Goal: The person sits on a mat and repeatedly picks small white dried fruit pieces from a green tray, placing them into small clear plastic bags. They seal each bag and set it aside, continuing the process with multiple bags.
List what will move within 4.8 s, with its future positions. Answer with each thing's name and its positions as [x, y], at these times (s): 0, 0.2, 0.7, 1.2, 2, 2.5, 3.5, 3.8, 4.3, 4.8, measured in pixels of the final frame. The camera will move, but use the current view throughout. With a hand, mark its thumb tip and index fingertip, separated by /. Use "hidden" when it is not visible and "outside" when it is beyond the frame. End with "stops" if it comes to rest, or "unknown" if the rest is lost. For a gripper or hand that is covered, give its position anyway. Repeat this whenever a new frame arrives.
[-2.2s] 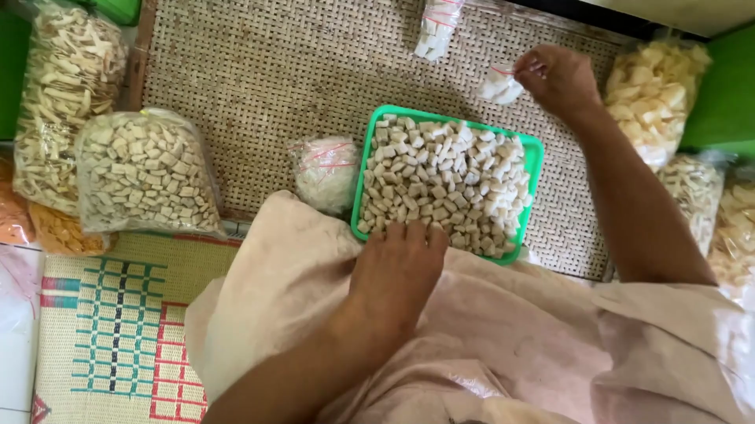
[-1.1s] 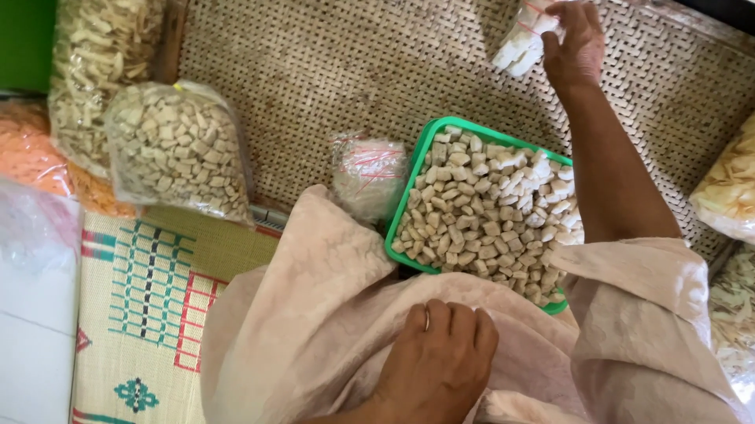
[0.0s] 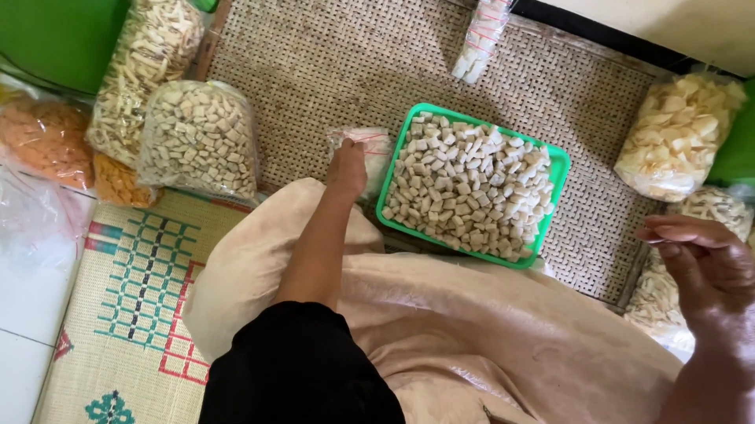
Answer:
small clear zip bag with red line: hidden hidden [364, 156] [364, 155] [504, 131] [565, 129] [578, 115] [564, 119] [532, 129] [516, 92]
left hand: [350, 173]/[359, 147] [352, 180]/[359, 158] [353, 183]/[358, 165] [356, 180]/[359, 175] [502, 127]/[492, 120] [554, 121]/[568, 112] [549, 140]/[555, 123] [539, 129]/[546, 84] [513, 126]/[524, 117] [482, 97]/[499, 72]
right hand: [668, 246]/[665, 234] [672, 256]/[672, 246] [684, 268]/[688, 258] [681, 269]/[683, 259] [581, 169]/[600, 109] [576, 135]/[579, 109] [592, 123]/[612, 123] [583, 126]/[600, 118] [531, 129]/[548, 127] [513, 119]/[513, 109]

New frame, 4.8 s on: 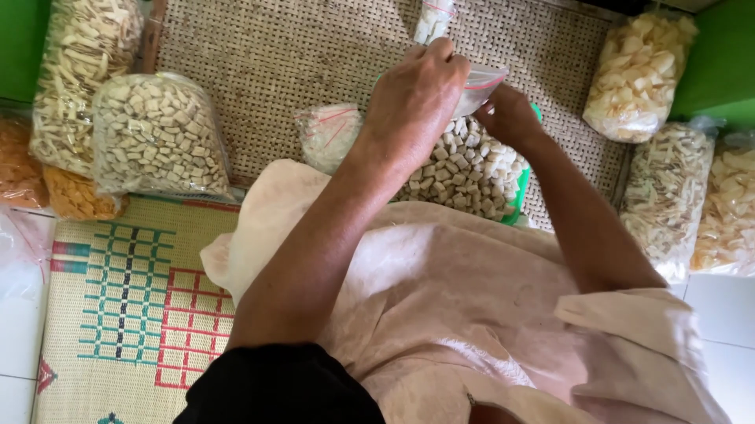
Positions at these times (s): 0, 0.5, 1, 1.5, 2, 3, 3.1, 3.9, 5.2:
small clear zip bag with red line: [475, 91] [470, 91] [470, 99] [465, 102] [469, 102] [481, 119] [481, 119] [494, 117] [497, 106]
small white dried fruit piece: hidden hidden hidden hidden hidden [523, 101] [509, 106] [497, 98] hidden
left hand: [442, 101]/[455, 73] [425, 118]/[443, 83] [428, 121]/[442, 93] [428, 110]/[438, 96] [435, 112]/[444, 92] [447, 117]/[461, 106] [441, 118]/[461, 112] [462, 107]/[468, 114] [465, 116]/[472, 107]
right hand: [477, 111]/[475, 100] [439, 129]/[447, 116] [437, 136]/[444, 124] [435, 139]/[443, 128] [459, 139]/[451, 132] [530, 100]/[520, 96] [509, 114]/[520, 86] [514, 121]/[520, 91] [475, 133]/[463, 125]

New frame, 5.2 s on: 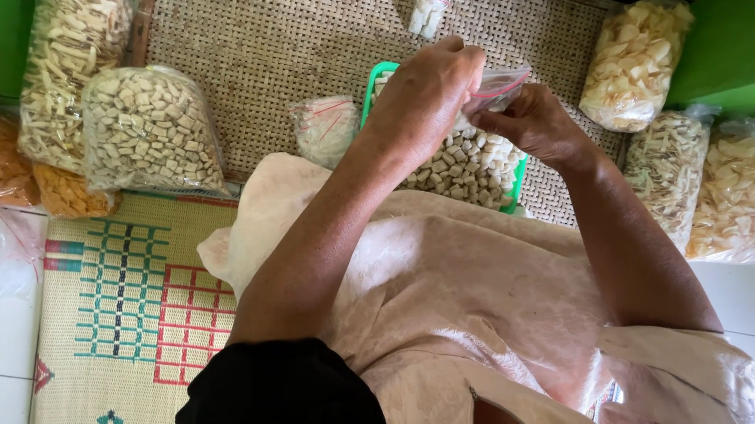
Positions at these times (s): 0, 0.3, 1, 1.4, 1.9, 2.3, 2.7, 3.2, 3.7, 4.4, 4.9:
small clear zip bag with red line: [492, 92] [485, 79] [481, 79] [482, 92] [475, 115] [476, 116] [476, 117] [471, 121] [475, 100] [465, 86] [469, 89]
left hand: [460, 102]/[467, 92] [449, 109]/[456, 83] [427, 87]/[448, 87] [454, 94]/[457, 91] [464, 111]/[466, 108] [449, 109]/[462, 102] [451, 110]/[467, 98] [453, 122]/[462, 119] [460, 98]/[458, 90] [428, 96]/[442, 88] [440, 89]/[445, 93]
right hand: [470, 119]/[458, 112] [468, 125]/[457, 118] [425, 148]/[427, 148] [505, 89]/[508, 74] [485, 100]/[497, 80] [500, 96]/[489, 93] [518, 104]/[488, 107] [495, 136]/[472, 135] [524, 60]/[519, 54] [466, 142]/[468, 133] [470, 120]/[474, 115]

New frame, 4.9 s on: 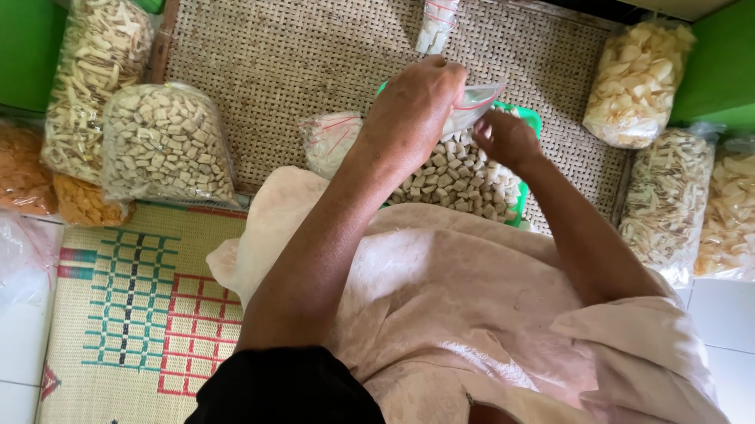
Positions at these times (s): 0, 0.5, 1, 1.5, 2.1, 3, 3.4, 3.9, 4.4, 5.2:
small clear zip bag with red line: [472, 106] [477, 118] [474, 122] [480, 109] [487, 106] [493, 112] [488, 101] [477, 100] [479, 109] [477, 111]
small white dried fruit piece: hidden [488, 86] [478, 101] hidden hidden hidden hidden hidden hidden hidden
left hand: [444, 106]/[449, 110] [441, 107]/[454, 113] [459, 106]/[459, 111] [462, 97]/[461, 99] [463, 101]/[462, 100] [450, 91]/[464, 102] [456, 91]/[458, 96] [446, 98]/[448, 99] [450, 103]/[452, 105] [433, 106]/[446, 111]
right hand: [474, 135]/[478, 130] [499, 81]/[503, 83] [480, 99]/[484, 98] [499, 115]/[502, 86] [495, 113]/[507, 67] [477, 126]/[467, 105] [473, 126]/[478, 124] [468, 149]/[440, 141] [457, 152]/[451, 144] [461, 152]/[448, 146]

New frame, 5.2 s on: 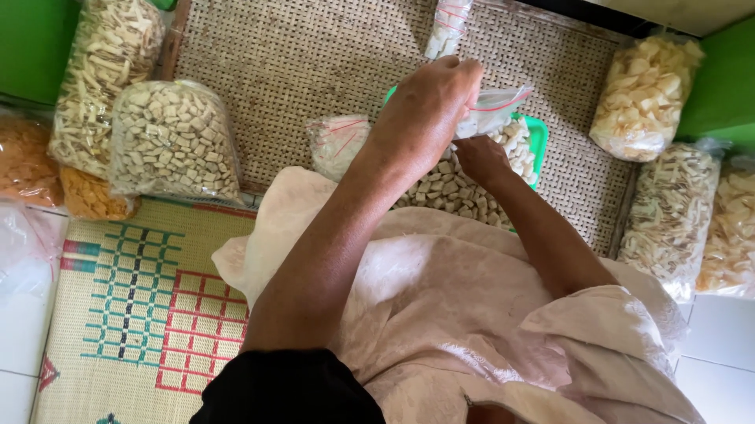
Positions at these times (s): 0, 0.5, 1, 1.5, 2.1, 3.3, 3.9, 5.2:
small clear zip bag with red line: [491, 112] [488, 111] [490, 116] [489, 126] [486, 133] [485, 106] [484, 108] [487, 121]
small white dried fruit piece: hidden hidden hidden [505, 104] [490, 121] hidden hidden hidden
left hand: [447, 105]/[460, 110] [445, 107]/[460, 109] [448, 111]/[465, 110] [462, 118]/[473, 118] [468, 121]/[480, 113] [445, 98]/[459, 103] [435, 105]/[454, 106] [458, 112]/[460, 115]
right hand: [468, 154]/[455, 148] [455, 152]/[462, 157] [495, 126]/[495, 121] [520, 98]/[521, 92] [498, 117]/[493, 108] [472, 156]/[466, 152] [438, 180]/[434, 181] [511, 113]/[511, 96]

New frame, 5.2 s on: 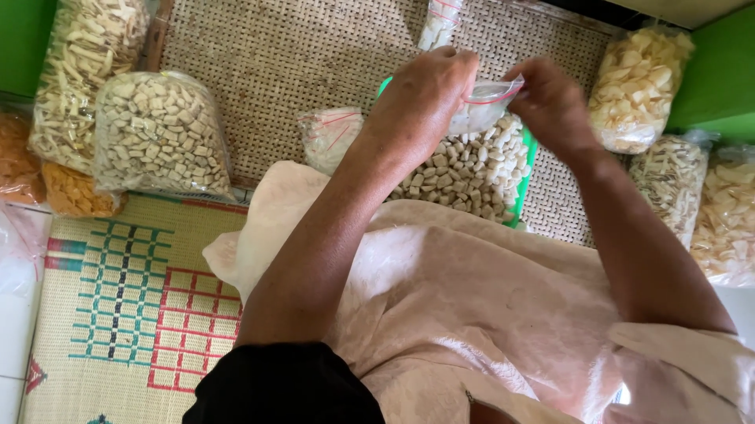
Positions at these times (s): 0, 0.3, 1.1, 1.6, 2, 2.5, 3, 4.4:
small clear zip bag with red line: [484, 106] [490, 122] [481, 125] [479, 124] [481, 123] [493, 100] [493, 98] [506, 105]
small white dried fruit piece: hidden [532, 70] [486, 104] hidden hidden hidden hidden hidden
left hand: [455, 97]/[457, 100] [453, 110]/[467, 112] [458, 107]/[464, 115] [456, 108]/[464, 110] [458, 109]/[463, 110] [495, 118]/[489, 103] [495, 120]/[493, 91] [504, 123]/[511, 101]
right hand: [507, 101]/[506, 83] [524, 80]/[550, 58] [496, 109]/[490, 97] [494, 106]/[487, 100] [490, 112]/[494, 102] [505, 102]/[511, 85] [514, 99]/[512, 80] [532, 93]/[534, 103]

